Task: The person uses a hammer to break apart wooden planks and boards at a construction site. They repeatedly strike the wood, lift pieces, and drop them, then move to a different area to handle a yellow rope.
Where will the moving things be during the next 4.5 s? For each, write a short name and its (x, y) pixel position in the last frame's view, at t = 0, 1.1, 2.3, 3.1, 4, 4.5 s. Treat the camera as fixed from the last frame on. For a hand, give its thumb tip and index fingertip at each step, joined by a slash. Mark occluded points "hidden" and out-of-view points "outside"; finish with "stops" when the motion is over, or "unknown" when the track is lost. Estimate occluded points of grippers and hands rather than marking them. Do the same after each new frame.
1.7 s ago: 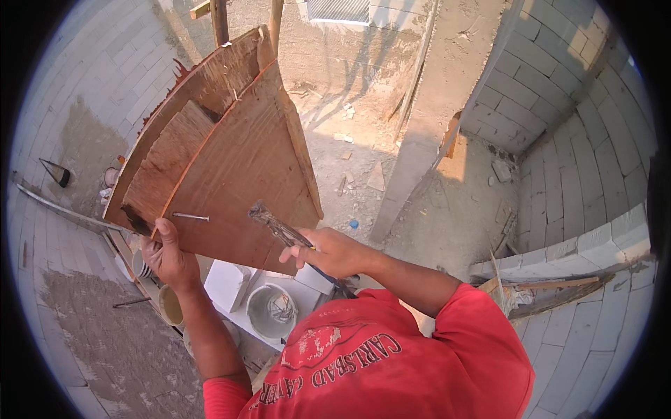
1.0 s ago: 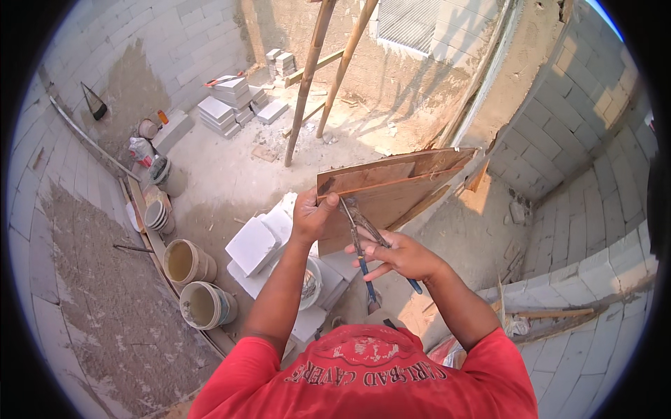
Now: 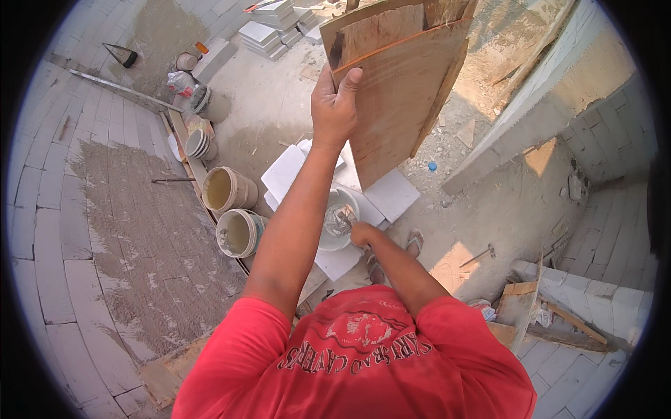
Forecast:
blue-handled metal pincers: (347, 221) (539, 158) (549, 237) hidden hidden (574, 225)
bundle of brown plywood boards: (398, 84) (454, 34) (524, 204) (601, 199) (585, 231) (572, 243)
left hand: (359, 70)/(351, 55) (404, 10)/(391, 9) (489, 153)/(496, 137) (430, 212)/(427, 208) (456, 282)/(452, 284) unknown
right hand: (356, 238)/(355, 217) (524, 155)/(532, 151) (542, 262)/(553, 251) (598, 201)/(596, 195) (555, 201)/(552, 196) (558, 228)/(558, 225)

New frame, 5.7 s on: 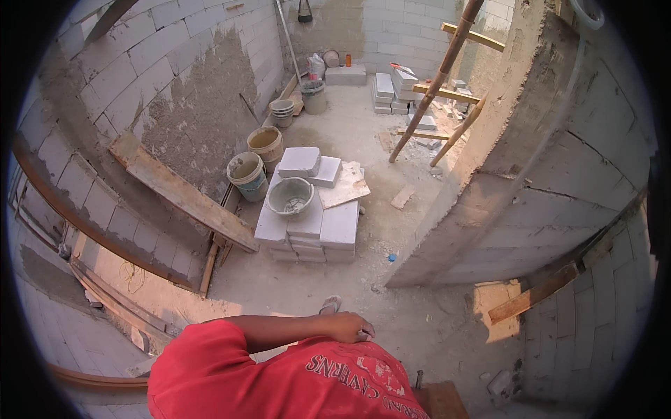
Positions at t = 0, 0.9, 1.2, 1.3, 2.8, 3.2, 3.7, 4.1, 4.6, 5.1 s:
blue-handled metal pincers: (419, 380) (406, 331) (389, 304) (382, 293) (250, 219) (250, 239) (274, 284) (272, 283) (272, 253) (289, 232)
bundle of brown plywood boards: (443, 401) hidden hidden hidden (374, 409) hidden hidden hidden hidden hidden
short plywood panel, brown on one side and pale on the other: (262, 407) (262, 407) (262, 407) (262, 407) (262, 407) (262, 407) (258, 401) (231, 387) (208, 297) (250, 250)
left hand: (367, 339)/(372, 335) (273, 309)/(277, 308) (266, 269)/(269, 270) (255, 269)/(259, 270) (299, 351)/(303, 351) (247, 394)/(245, 397) (224, 411)/(223, 412) (205, 393)/(205, 395) (197, 324)/(194, 307) (215, 251)/(228, 239)
right hand: (412, 381)/(418, 382) (398, 340)/(407, 342) (386, 318)/(396, 318) (383, 303)/(392, 303) (256, 222)/(258, 218) (257, 240)/(258, 235) (276, 287)/(277, 275) (276, 289)/(280, 278) (258, 247)/(269, 257) (275, 230)/(275, 236)

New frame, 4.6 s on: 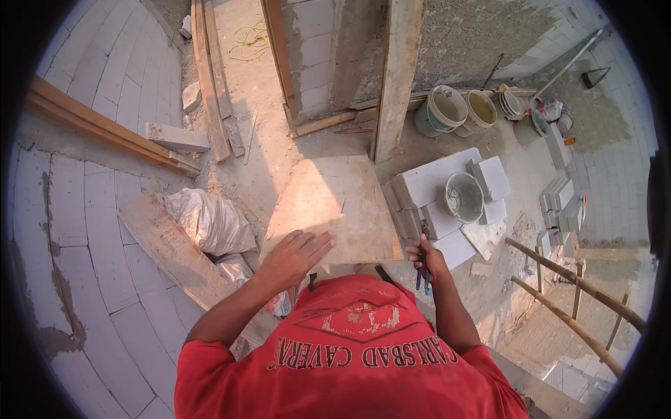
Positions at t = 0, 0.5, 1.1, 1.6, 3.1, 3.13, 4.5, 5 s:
blue-handled metal pincers: (424, 251) (452, 257) (422, 227) (439, 204) (433, 208) (433, 204) (439, 196) (415, 200)
short plywood panel, brown on one side and pale on the other: (331, 209) (409, 218) (395, 182) (397, 178) (378, 171) (376, 172) (363, 176) (363, 174)
left hand: (309, 259)/(329, 243) (414, 225)/(435, 230) (398, 175)/(396, 176) (404, 177)/(404, 177) (377, 162)/(374, 158) (376, 163)/(373, 159) (352, 172)/(347, 170) (351, 170)/(344, 167)
right hand: (424, 235)/(415, 244) (449, 243)/(440, 243) (421, 218)/(416, 221) (435, 210)/(441, 212) (427, 219)/(433, 215) (427, 216)/(433, 212) (422, 207)/(436, 201) (407, 217)/(418, 204)

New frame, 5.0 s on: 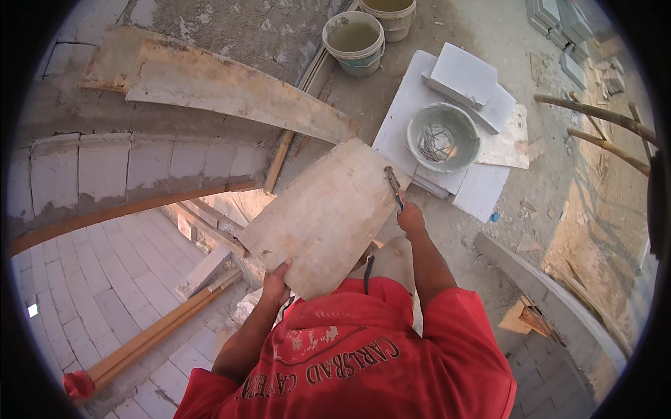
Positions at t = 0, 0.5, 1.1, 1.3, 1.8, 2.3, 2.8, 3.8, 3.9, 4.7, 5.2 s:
blue-handled metal pincers: (395, 188) (409, 178) (462, 236) (442, 250) (390, 180) (387, 187) (458, 182) (403, 183) (403, 181) (396, 181) (397, 184)
short plywood panel, brown on one side and pale on the other: (323, 215) (321, 213) (361, 176) (377, 167) (371, 156) (377, 156) (382, 141) (392, 121) (394, 121) (392, 124) (386, 137)
left hand: (289, 262)/(288, 253) (289, 255)/(282, 243) (367, 180)/(362, 126) (370, 145)/(363, 125) (392, 139)/(384, 115) (390, 143)/(376, 123) (391, 124)/(374, 108) (393, 115)/(371, 99) (393, 114)/(370, 99) (386, 121)/(367, 107) (378, 138)/(373, 129)
right hand: (400, 212)/(401, 188) (411, 205)/(420, 183) (450, 256)/(455, 239) (433, 279)/(438, 253) (382, 205)/(391, 182) (383, 211)/(377, 192) (451, 198)/(450, 193) (400, 204)/(407, 195) (398, 201)/(405, 191) (390, 188)/(389, 185) (387, 193)/(391, 189)

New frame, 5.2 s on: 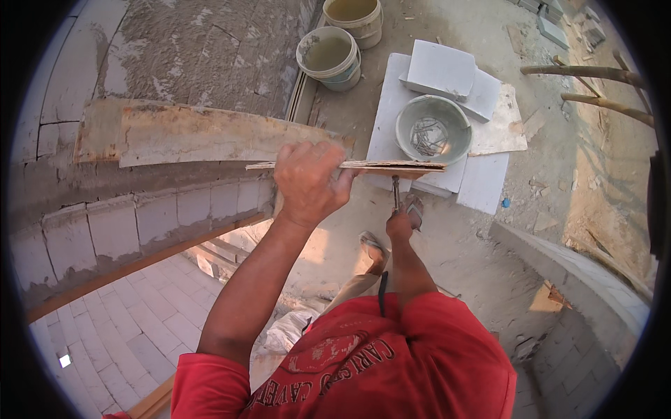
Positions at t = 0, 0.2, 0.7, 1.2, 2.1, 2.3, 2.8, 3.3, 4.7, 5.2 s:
blue-handled metal pincers: (396, 195) (389, 209) (410, 190) (396, 194) (408, 239) (431, 214) (456, 145) (474, 186) (497, 383) (491, 405)
short plywood panel, brown on one side and pale on the other: (354, 168) (354, 170) (363, 154) (350, 166) (353, 165) (352, 171) (362, 203) (349, 200) (481, 331) (487, 353)
left hand: (348, 169)/(338, 165) (344, 175)/(332, 172) (352, 169)/(335, 166) (347, 174)/(331, 174) (341, 171)/(328, 169) (341, 182)/(330, 181) (353, 241)/(350, 240) (329, 256)/(345, 245) (397, 290)/(398, 281) (476, 316)/(476, 306)
right hand: (388, 206)/(392, 200) (386, 214)/(378, 212) (408, 208)/(411, 199) (393, 202)/(393, 203) (407, 241)/(412, 233) (427, 226)/(433, 216) (456, 169)/(468, 152) (467, 205)/(470, 205) (488, 382)/(489, 383) (486, 399)/(483, 404)

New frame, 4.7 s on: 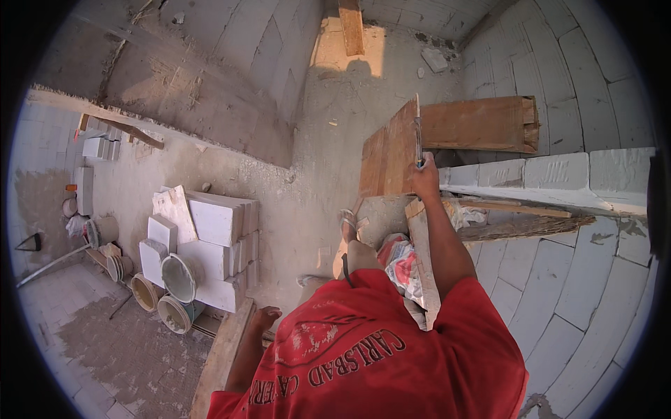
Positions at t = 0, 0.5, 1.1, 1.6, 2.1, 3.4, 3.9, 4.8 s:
blue-handled metal pincers: (418, 144) (482, 119) (368, 264) (425, 336) (457, 342) (349, 293) (368, 290) (390, 285)
short plywood panel, brown on one side and pale on the other: (390, 154) (429, 128) stops
long cement-stained board with a batten: (423, 262) (423, 262) (423, 262) (423, 262) (437, 301) (452, 340) outside (172, 293)
left hand: (280, 312)/(277, 307) (273, 254)/(270, 250) (263, 301)/(263, 298) (250, 297)/(250, 296) (302, 310)/(299, 304) (312, 383)/(314, 375) outside/(326, 418) (106, 315)/(82, 295)
right hand: (412, 165)/(419, 158) (470, 131)/(480, 134) (370, 279)/(377, 277) (413, 344)/(418, 345) (445, 354)/(460, 349) (372, 308)/(376, 302) (258, 300)/(257, 292) (380, 295)/(379, 296)

